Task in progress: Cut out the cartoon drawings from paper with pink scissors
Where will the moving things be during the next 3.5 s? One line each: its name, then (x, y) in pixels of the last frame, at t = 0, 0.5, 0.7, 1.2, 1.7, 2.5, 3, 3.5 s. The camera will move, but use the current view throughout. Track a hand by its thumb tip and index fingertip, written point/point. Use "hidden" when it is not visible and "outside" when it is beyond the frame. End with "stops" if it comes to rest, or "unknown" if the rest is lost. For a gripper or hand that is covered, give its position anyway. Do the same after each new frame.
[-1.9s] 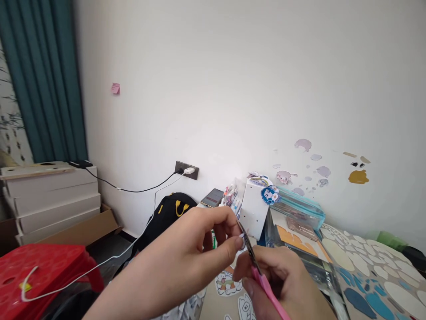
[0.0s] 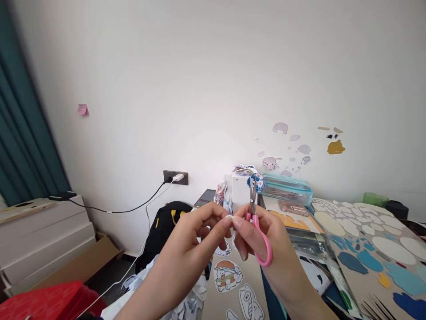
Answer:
pink-handled scissors: (256, 222) (259, 258) (257, 266) (251, 265) (250, 264) (252, 270) (255, 271) hidden
small paper cartoon cutout: (230, 218) (224, 225) (223, 228) (220, 228) (218, 229) (218, 236) stops
left hand: (237, 217)/(235, 233) (231, 224)/(227, 245) (229, 223)/(226, 247) (226, 221)/(222, 246) (223, 223)/(220, 249) (223, 230)/(217, 258) (221, 235)/(215, 264) (221, 236)/(217, 261)
right hand: (231, 214)/(237, 232) (238, 292)/(233, 279) (236, 298)/(230, 284) (231, 296)/(222, 267) (230, 290)/(218, 265) (238, 285)/(223, 288) (245, 290)/(236, 295) unknown

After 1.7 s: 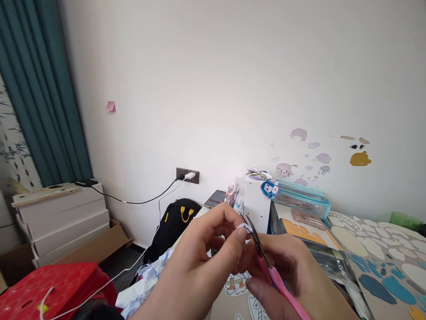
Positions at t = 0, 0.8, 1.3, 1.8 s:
pink-handled scissors: (269, 268) (272, 275) (274, 277) hidden
small paper cartoon cutout: (244, 228) (243, 235) stops
left hand: (250, 223)/(245, 249) (249, 230)/(240, 256) (247, 235)/(238, 262) (246, 236)/(240, 260)
right hand: (248, 291)/(236, 265) (257, 287)/(241, 288) (263, 294)/(255, 297) unknown

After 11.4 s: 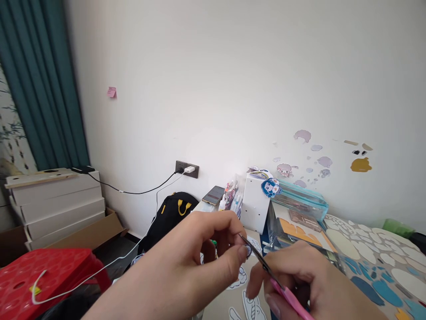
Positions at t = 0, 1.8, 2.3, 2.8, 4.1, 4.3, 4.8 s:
pink-handled scissors: hidden hidden hidden (269, 276) (289, 249) (285, 248) (288, 244)
small paper cartoon cutout: (247, 249) (248, 245) (246, 242) (243, 238) (246, 237) (254, 241) (255, 237)
left hand: (250, 243)/(248, 261) (252, 243)/(240, 256) (249, 236)/(244, 252) (244, 231)/(239, 252) (249, 234)/(242, 248) (256, 248)/(252, 261) (257, 228)/(255, 255)

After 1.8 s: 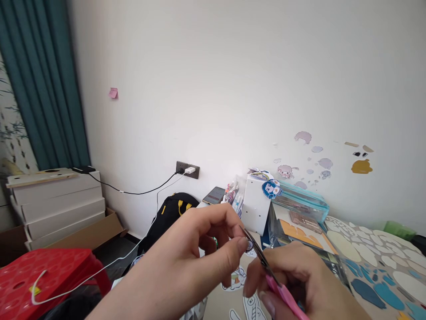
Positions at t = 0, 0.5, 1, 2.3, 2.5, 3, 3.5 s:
pink-handled scissors: hidden hidden (270, 277) (290, 249) (285, 249) (289, 244) (290, 249)
small paper cartoon cutout: (248, 244) (246, 242) (244, 238) (247, 237) (254, 242) (255, 237) (256, 246)
left hand: (253, 243)/(241, 256) (250, 236)/(244, 252) (245, 231)/(240, 252) (249, 235)/(242, 248) (257, 248)/(253, 262) (257, 228)/(255, 255) (257, 246)/(254, 262)

